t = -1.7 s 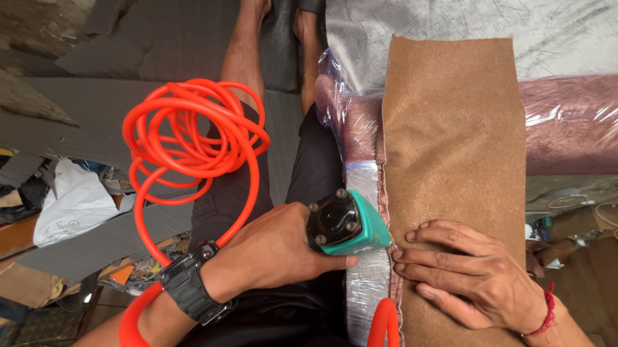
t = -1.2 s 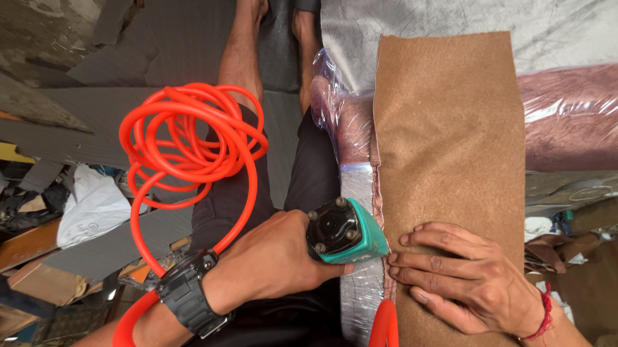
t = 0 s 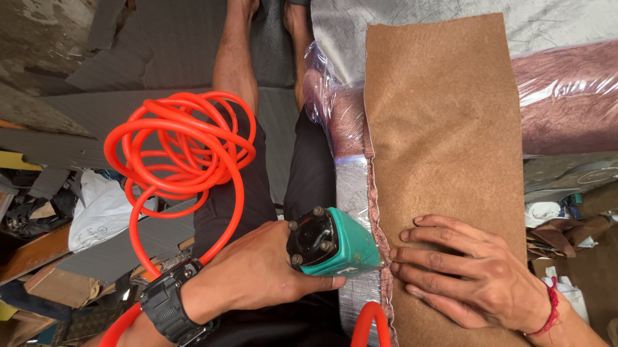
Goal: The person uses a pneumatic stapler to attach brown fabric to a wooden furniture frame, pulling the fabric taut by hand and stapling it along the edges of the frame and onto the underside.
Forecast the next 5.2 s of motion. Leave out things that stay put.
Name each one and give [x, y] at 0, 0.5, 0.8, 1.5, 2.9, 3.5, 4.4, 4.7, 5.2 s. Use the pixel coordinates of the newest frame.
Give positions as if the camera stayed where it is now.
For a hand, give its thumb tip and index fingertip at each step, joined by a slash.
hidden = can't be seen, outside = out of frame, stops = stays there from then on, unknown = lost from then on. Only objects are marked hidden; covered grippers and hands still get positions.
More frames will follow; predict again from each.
teal pneumatic stapler: [331, 243] [340, 247] [310, 240] [237, 213] [207, 186] [213, 190] [237, 193] [231, 175] [235, 179]
brown fabric panel with pink velvet face: [447, 173] [443, 174] [438, 194] [360, 219] [326, 154] [318, 174] [325, 191] stops
left hand: [341, 287]/[334, 260] [344, 288]/[328, 266] [319, 278]/[299, 260] [246, 246]/[228, 228] [227, 218]/[204, 211] [230, 218]/[215, 208] [238, 218]/[234, 196] [231, 205]/[227, 185] [229, 207]/[230, 181]
right hand: [413, 290]/[402, 274] [410, 288]/[395, 269] [473, 259]/[498, 219] [302, 300]/[291, 258] [372, 296]/[376, 282] [373, 271]/[406, 237] [414, 253]/[468, 178] [417, 250]/[471, 178] [401, 260]/[470, 185]

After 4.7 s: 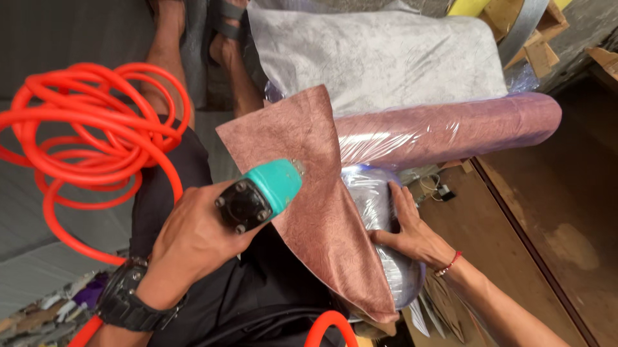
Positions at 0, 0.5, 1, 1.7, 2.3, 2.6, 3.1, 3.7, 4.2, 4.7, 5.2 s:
teal pneumatic stapler: [259, 195] [263, 197] [266, 196] [287, 199] [295, 205] [319, 219] [299, 237] [278, 220] [281, 262] [246, 331] [216, 323]
brown fabric panel with pink velvet face: [311, 200] [311, 200] [311, 200] [311, 200] [327, 213] [376, 229] [405, 197] [369, 193] [400, 203] [392, 216] [396, 210]
left hand: [265, 221]/[251, 205] [264, 223]/[254, 201] [269, 220]/[260, 198] [285, 224]/[280, 199] [301, 230]/[286, 214] [308, 250]/[312, 218] [293, 258]/[290, 241] [272, 245]/[261, 228] [260, 275]/[262, 257] [214, 333]/[235, 319] [177, 326]/[200, 312]
right hand: [373, 237]/[394, 182] [365, 247]/[393, 188] [377, 246]/[394, 185] [391, 264]/[378, 246] [382, 305]/[390, 272] [424, 250]/[418, 246] [404, 244]/[421, 222] [408, 195]/[409, 204] [368, 228]/[369, 219] [351, 172]/[355, 172] [360, 172]/[356, 171]

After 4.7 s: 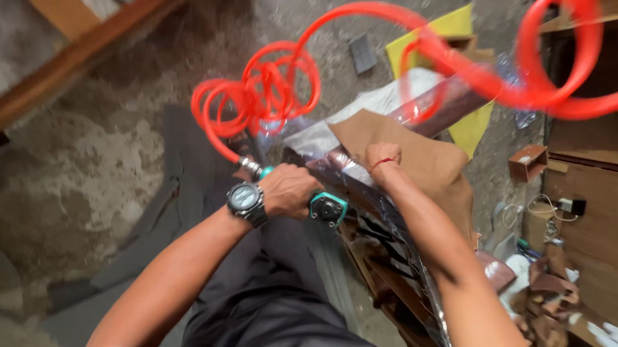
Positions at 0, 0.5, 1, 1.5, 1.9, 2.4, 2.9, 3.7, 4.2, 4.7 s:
teal pneumatic stapler: [322, 204] [303, 201] [279, 195] [283, 161] [332, 125] [335, 148] [346, 152] [348, 157] stops
brown fabric panel with pink velvet face: [415, 166] [415, 161] [400, 149] [404, 155] [404, 155] [404, 155] [404, 155] [404, 155] [392, 152] [391, 152]
left hand: [304, 207]/[313, 198] [285, 204]/[293, 197] [261, 194]/[270, 186] [270, 169]/[277, 159] [329, 140]/[338, 130] [327, 151]/[340, 146] [338, 161]/[346, 152] [338, 161]/[340, 157] [336, 162]/[354, 158] [335, 159]/[346, 158]
right hand: [367, 155]/[373, 157] [376, 155]/[376, 159] [374, 169]/[386, 170] [241, 284]/[253, 289] [406, 192]/[415, 182] [398, 193]/[403, 190] [377, 183]/[390, 174] [392, 175]/[404, 173] [394, 182]/[419, 167] [399, 188]/[419, 168]

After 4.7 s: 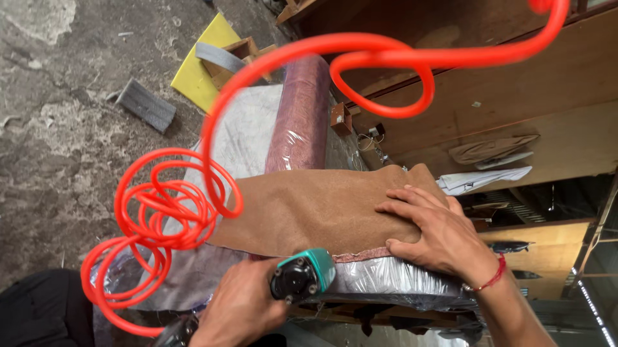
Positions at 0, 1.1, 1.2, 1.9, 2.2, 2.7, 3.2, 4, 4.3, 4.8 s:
teal pneumatic stapler: [303, 275] [362, 242] [362, 244] [363, 249] [361, 250] [351, 258] [356, 254] [329, 240] [318, 251] [345, 320]
brown fabric panel with pink velvet face: [330, 210] [354, 196] [356, 196] [368, 199] [365, 199] [357, 205] [356, 204] [356, 204] [348, 207] [426, 216]
left hand: [283, 295]/[292, 275] [374, 278]/[361, 266] [372, 278]/[355, 270] [370, 279]/[369, 259] [366, 279]/[357, 266] [349, 283]/[340, 271] [363, 282]/[348, 269] [340, 270]/[328, 256] [323, 278]/[302, 272] [314, 332]/[317, 297]
right hand: [391, 248]/[380, 203] [402, 241]/[396, 221] [403, 242]/[397, 222] [407, 234]/[398, 221] [411, 228]/[400, 216] [397, 247]/[396, 212] [393, 240]/[397, 214] [398, 237]/[399, 213] [394, 235]/[396, 207] [351, 340]/[360, 290]

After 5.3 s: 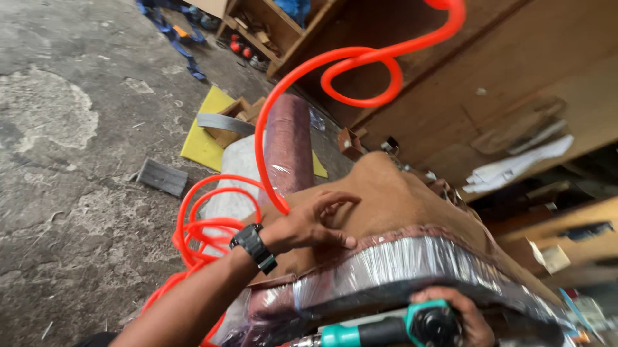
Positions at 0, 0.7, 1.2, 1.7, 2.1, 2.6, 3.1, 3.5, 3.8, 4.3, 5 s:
teal pneumatic stapler: [415, 326] [388, 323] [410, 330] [338, 335] [301, 279] [324, 278] [326, 285] [322, 274] [322, 272] [299, 276] [292, 305]
brown fabric panel with pink velvet face: [372, 207] [372, 207] [372, 207] [372, 207] [325, 217] [326, 215] [341, 210] stops
left hand: [352, 245]/[358, 200] [356, 243]/[367, 194] [354, 245]/[361, 204] outside/[327, 307] [314, 311]/[318, 295] [326, 302]/[318, 281] [308, 314]/[316, 274] [316, 304]/[315, 276] [316, 305]/[320, 273] [302, 304]/[302, 286] [275, 340]/[286, 293]
right hand: [435, 339]/[434, 295] [427, 331]/[429, 301] [422, 335]/[428, 298] outside/[340, 301] [367, 247]/[365, 200] [361, 244]/[359, 206] [372, 233]/[368, 200] [467, 247]/[454, 225] [461, 241]/[454, 222] [460, 247]/[454, 221] [360, 253]/[363, 242]

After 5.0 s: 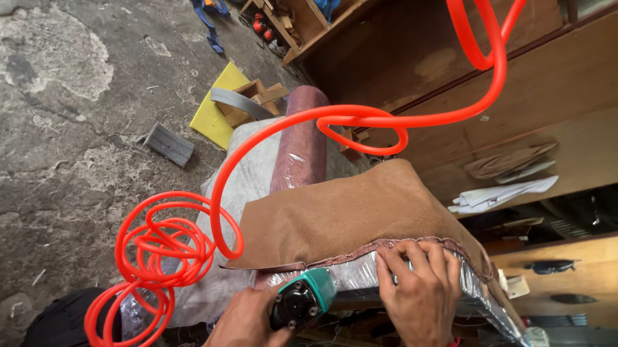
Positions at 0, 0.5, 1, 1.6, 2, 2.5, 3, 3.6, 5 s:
teal pneumatic stapler: [303, 298] [276, 303] [242, 292] [203, 278] [306, 292] [317, 205] [349, 199] [329, 289] [343, 282]
brown fabric panel with pink velvet face: [346, 214] [346, 214] [346, 214] [346, 214] [346, 214] [357, 221] [344, 249] [348, 248] [331, 234]
left hand: [284, 328]/[299, 285] [268, 330]/[278, 282] unknown
right hand: [378, 259]/[383, 249] [370, 257]/[375, 246] [329, 280]/[344, 260] [369, 265]/[372, 254] outside/[394, 314] [353, 210]/[351, 194] [326, 219]/[327, 199] [332, 206]/[344, 208] [377, 232]/[369, 242]

